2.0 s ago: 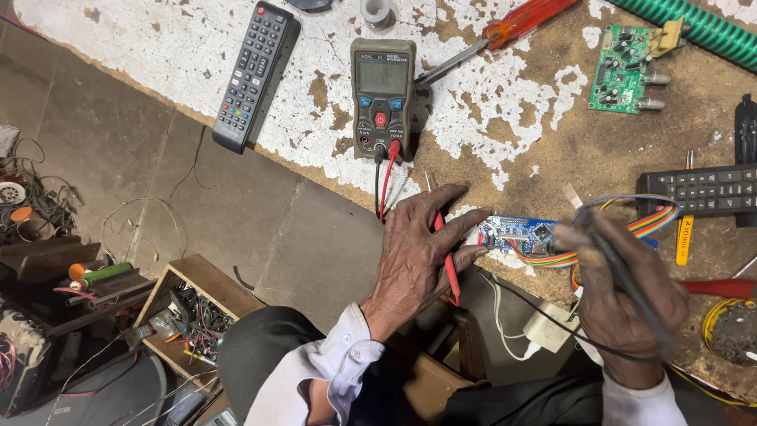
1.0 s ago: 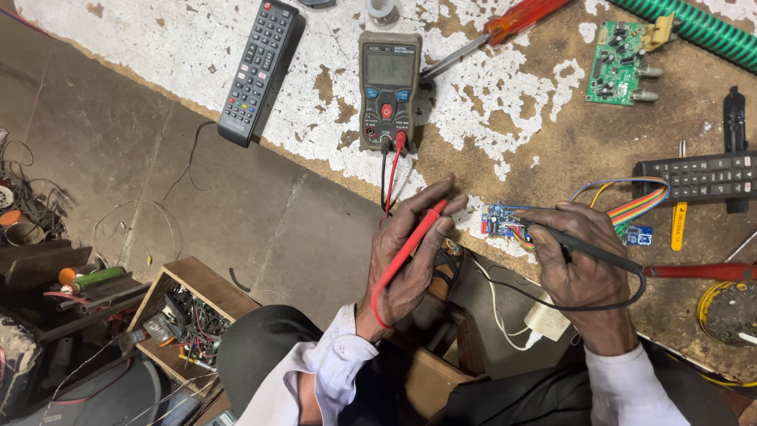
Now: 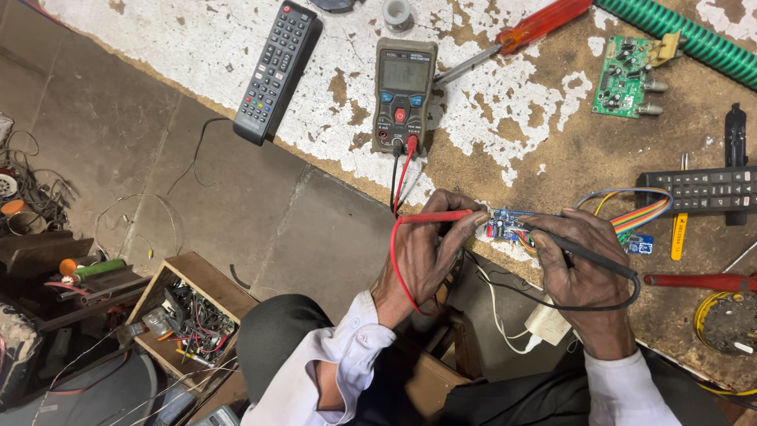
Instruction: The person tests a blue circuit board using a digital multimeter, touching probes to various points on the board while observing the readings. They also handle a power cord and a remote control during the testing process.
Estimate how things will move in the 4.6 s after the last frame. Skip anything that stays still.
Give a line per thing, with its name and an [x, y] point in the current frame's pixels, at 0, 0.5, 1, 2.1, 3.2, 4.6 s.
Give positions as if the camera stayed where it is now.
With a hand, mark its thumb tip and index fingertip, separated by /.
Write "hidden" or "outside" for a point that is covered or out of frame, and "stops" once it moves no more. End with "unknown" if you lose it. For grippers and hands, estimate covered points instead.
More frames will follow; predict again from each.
red multimeter probe: [444, 217] [452, 211] [455, 210] [455, 207] [464, 211] [448, 209]
black multimeter probe: [564, 243] [565, 240] [564, 240] [568, 240] [569, 235] [629, 239]
right hand: [529, 234]/[535, 220] [531, 234]/[538, 220] [540, 238]/[541, 224] [538, 233]/[538, 223] [538, 235]/[541, 219] [559, 260]/[605, 210]

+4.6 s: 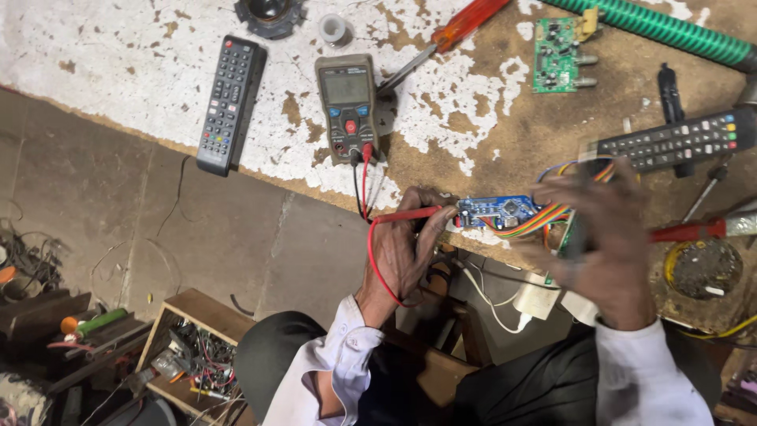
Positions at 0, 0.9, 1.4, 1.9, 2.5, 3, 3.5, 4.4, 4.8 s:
blue circuit board with rainbow ribbon cable: [515, 212] [515, 212] [498, 203] [515, 206] [525, 194] [535, 196] [533, 197] [530, 199] [538, 199]
red multimeter probe: [414, 214] [427, 252] hidden hidden hidden hidden hidden hidden hidden
black multimeter probe: [578, 219] [565, 251] hidden hidden hidden hidden hidden hidden hidden
left hand: [448, 215]/[434, 209] [449, 236]/[456, 214] [420, 274]/[418, 246] [477, 280]/[472, 214] [438, 265]/[467, 234] [442, 266]/[472, 238] [447, 274]/[479, 244] stops
right hand: [519, 248]/[554, 195] [521, 238]/[543, 206] [502, 244]/[497, 216] [511, 268]/[496, 255] [494, 268]/[495, 268] [492, 280]/[497, 271] [498, 282]/[512, 266] [504, 277]/[520, 257] [503, 284]/[515, 267]

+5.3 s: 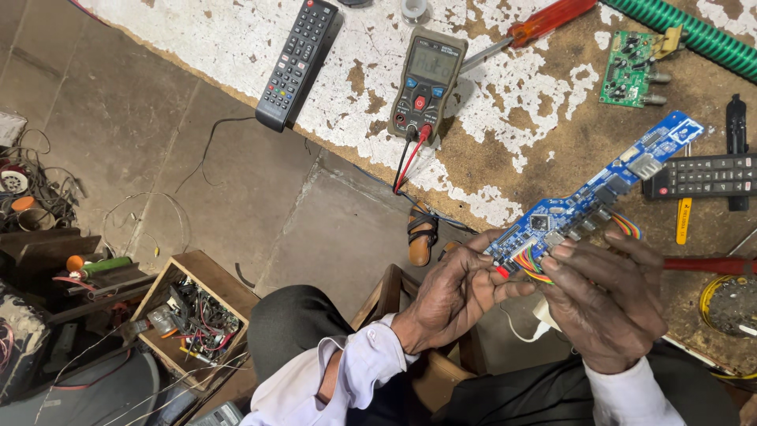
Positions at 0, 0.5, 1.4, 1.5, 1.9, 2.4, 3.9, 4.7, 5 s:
blue circuit board with rainbow ribbon cable: [583, 201] [582, 210] [568, 180] [568, 179] [567, 177] [565, 176] [566, 176] stops
left hand: [487, 257]/[521, 231] [488, 256]/[521, 236] [501, 253]/[528, 222] [499, 253]/[527, 222] [497, 253]/[527, 224] [501, 259]/[528, 221] stops
right hand: [535, 279]/[548, 267] [533, 283]/[538, 275] [541, 253]/[564, 235] [540, 252]/[563, 237] [540, 250]/[563, 240] [547, 250]/[569, 239] [545, 250]/[572, 246] stops

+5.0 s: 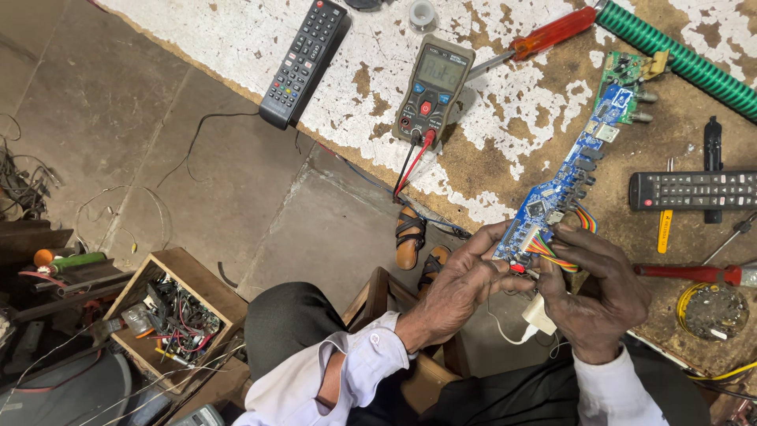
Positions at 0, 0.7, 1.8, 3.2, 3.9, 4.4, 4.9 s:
blue circuit board with rainbow ribbon cable: [565, 182] [565, 181] [550, 191] [541, 194] stops
left hand: [500, 265]/[524, 225] [500, 263]/[523, 225] [486, 239]/[504, 231] [528, 286]/[529, 233] stops
right hand: [539, 255]/[565, 248] [537, 256]/[562, 248] [523, 268]/[541, 253] [531, 256]/[544, 239] stops

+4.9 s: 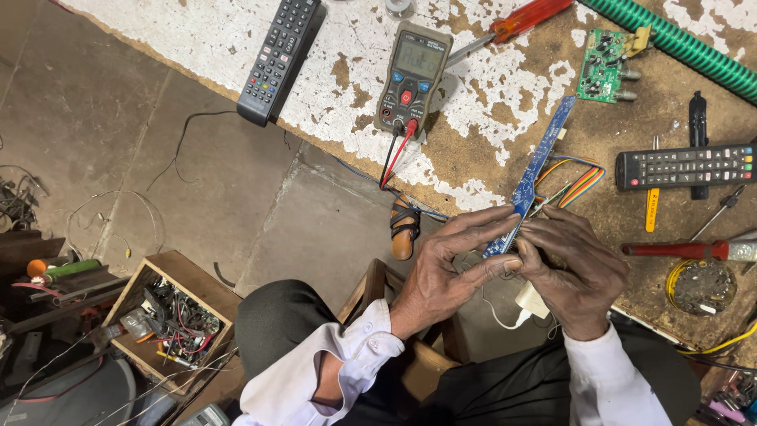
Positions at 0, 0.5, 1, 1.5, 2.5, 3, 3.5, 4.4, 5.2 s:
blue circuit board with rainbow ribbon cable: [529, 181] [528, 182] [548, 180] [545, 181] [532, 191] [532, 189] [536, 182] [557, 195] [544, 208]
left hand: [513, 270]/[515, 221] [484, 227]/[494, 199] [474, 220]/[497, 202] [475, 219]/[497, 201] [501, 233]/[501, 185] [499, 223]/[511, 188] [497, 216]/[511, 182] [493, 221]/[482, 161] [485, 220]/[479, 163]
right hand: [515, 242]/[529, 229] [546, 230]/[574, 205] [510, 247]/[565, 197] [505, 250]/[561, 195] [504, 235]/[520, 200] [511, 230]/[519, 202] [512, 222]/[516, 193] [617, 193]/[637, 184] [602, 224]/[648, 195]

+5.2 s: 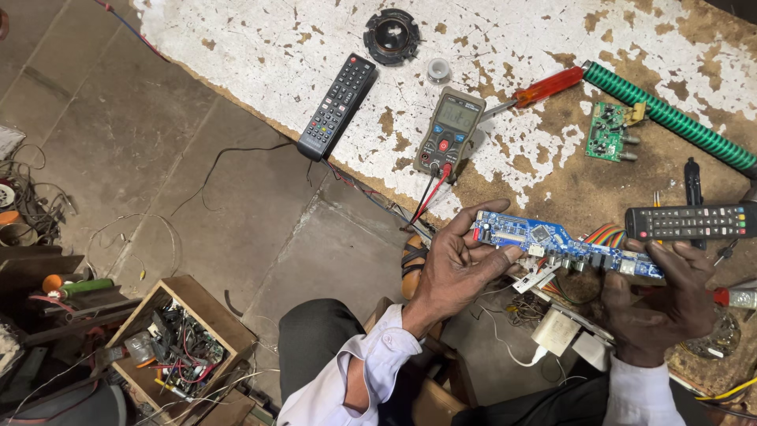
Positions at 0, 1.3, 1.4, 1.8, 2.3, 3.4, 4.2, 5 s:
blue circuit board with rainbow ribbon cable: [563, 246] [526, 249] [527, 250] [528, 250] [543, 246] [552, 246] stops
left hand: [511, 253]/[505, 204] [468, 219]/[477, 212] [468, 219]/[477, 212] [468, 218]/[476, 214] [465, 229]/[489, 201] [466, 226]/[498, 208] stops
right hand: [615, 263]/[653, 241] [565, 279]/[595, 271] [565, 278]/[597, 269] [566, 276]/[599, 266] [585, 274]/[622, 262] [604, 275]/[637, 263] [599, 279]/[640, 261] [598, 274]/[639, 255]

